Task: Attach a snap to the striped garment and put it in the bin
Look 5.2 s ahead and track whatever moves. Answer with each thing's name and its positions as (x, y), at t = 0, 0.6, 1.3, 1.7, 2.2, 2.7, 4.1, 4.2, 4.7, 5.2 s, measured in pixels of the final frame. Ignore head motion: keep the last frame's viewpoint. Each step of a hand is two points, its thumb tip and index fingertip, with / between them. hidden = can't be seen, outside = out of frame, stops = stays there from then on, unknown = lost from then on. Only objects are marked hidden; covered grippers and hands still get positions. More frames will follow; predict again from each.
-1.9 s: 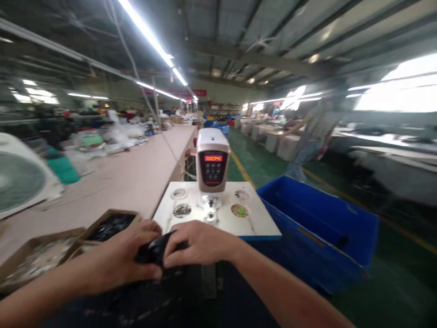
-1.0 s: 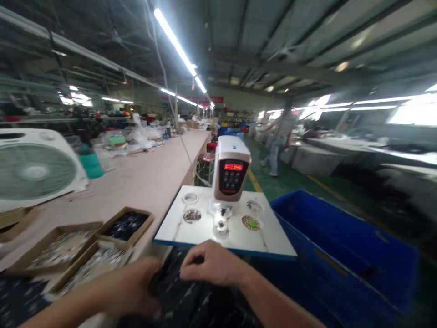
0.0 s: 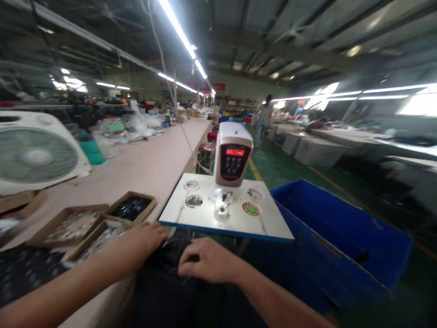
black striped garment: (166, 278) (171, 286) (176, 312) (183, 300) (177, 308) (180, 315) (175, 315) (176, 316) outside outside
small metal snap piece: hidden hidden (186, 265) (190, 251) (192, 244) (192, 277) (190, 313) (191, 314) (189, 327) hidden
left hand: (152, 250)/(166, 250) (146, 269)/(149, 268) (172, 286)/(179, 271) (177, 266)/(182, 260) (187, 277)/(187, 275) (171, 299)/(185, 293) (177, 327)/(183, 327) outside outside outside/(191, 319)
right hand: (177, 279)/(179, 279) (193, 246)/(193, 250) (186, 270)/(189, 271) (189, 252)/(192, 256) (191, 245)/(192, 248) (195, 279)/(192, 283) (199, 312)/(192, 319) (198, 316)/(192, 323) outside outside

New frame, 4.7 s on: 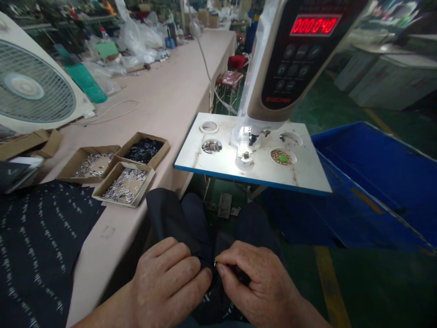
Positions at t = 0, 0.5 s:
black striped garment: (203, 266) (210, 282)
left hand: (204, 279)/(210, 275) (190, 266)/(217, 257)

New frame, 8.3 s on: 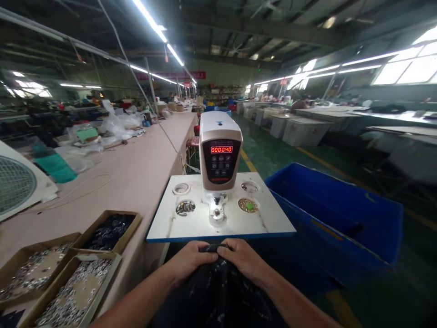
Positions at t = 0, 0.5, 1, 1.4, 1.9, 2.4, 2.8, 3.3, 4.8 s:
black striped garment: (215, 292) (220, 242) (218, 239) (215, 242) (216, 239) (214, 240) stops
left hand: (220, 257)/(219, 257) (219, 213)/(218, 215) (218, 210)/(217, 212) (219, 210)/(217, 212) (219, 210)/(217, 212) (217, 211)/(217, 212) (215, 211)/(211, 216) (213, 210)/(210, 212) (212, 211)/(210, 211)
right hand: (217, 249)/(219, 257) (220, 208)/(218, 209) (219, 205)/(219, 208) (219, 205)/(218, 207) (219, 205)/(218, 208) (219, 205)/(217, 208) (219, 206)/(218, 211) (219, 205)/(220, 211) (220, 205)/(221, 208)

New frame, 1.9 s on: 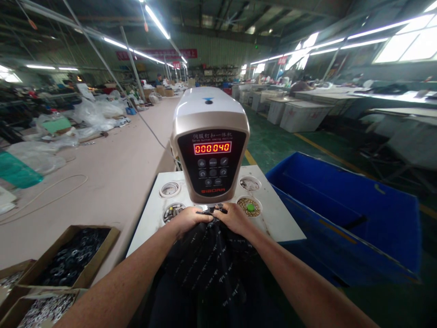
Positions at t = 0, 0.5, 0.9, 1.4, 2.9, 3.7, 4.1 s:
black striped garment: (210, 257) (209, 257) (207, 255) (206, 257) (206, 256) (204, 260) (212, 283)
left hand: (214, 219)/(211, 220) (211, 221)/(211, 220) (209, 220)/(205, 224) (207, 219)/(203, 220) (205, 220)/(203, 218) (204, 220)/(202, 219) (208, 244)/(205, 240)
right hand: (214, 211)/(213, 215) (213, 211)/(212, 214) (214, 211)/(213, 216) (214, 210)/(216, 216) (215, 210)/(216, 213) (215, 210)/(215, 212) (221, 228)/(221, 230)

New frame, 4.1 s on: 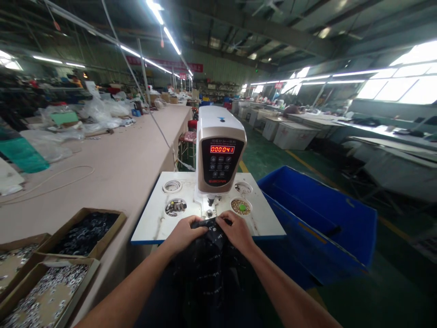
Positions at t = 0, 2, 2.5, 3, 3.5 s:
black striped garment: (208, 260) (318, 225) hidden hidden hidden
right hand: (218, 217)/(218, 220) (369, 226)/(353, 226) unknown

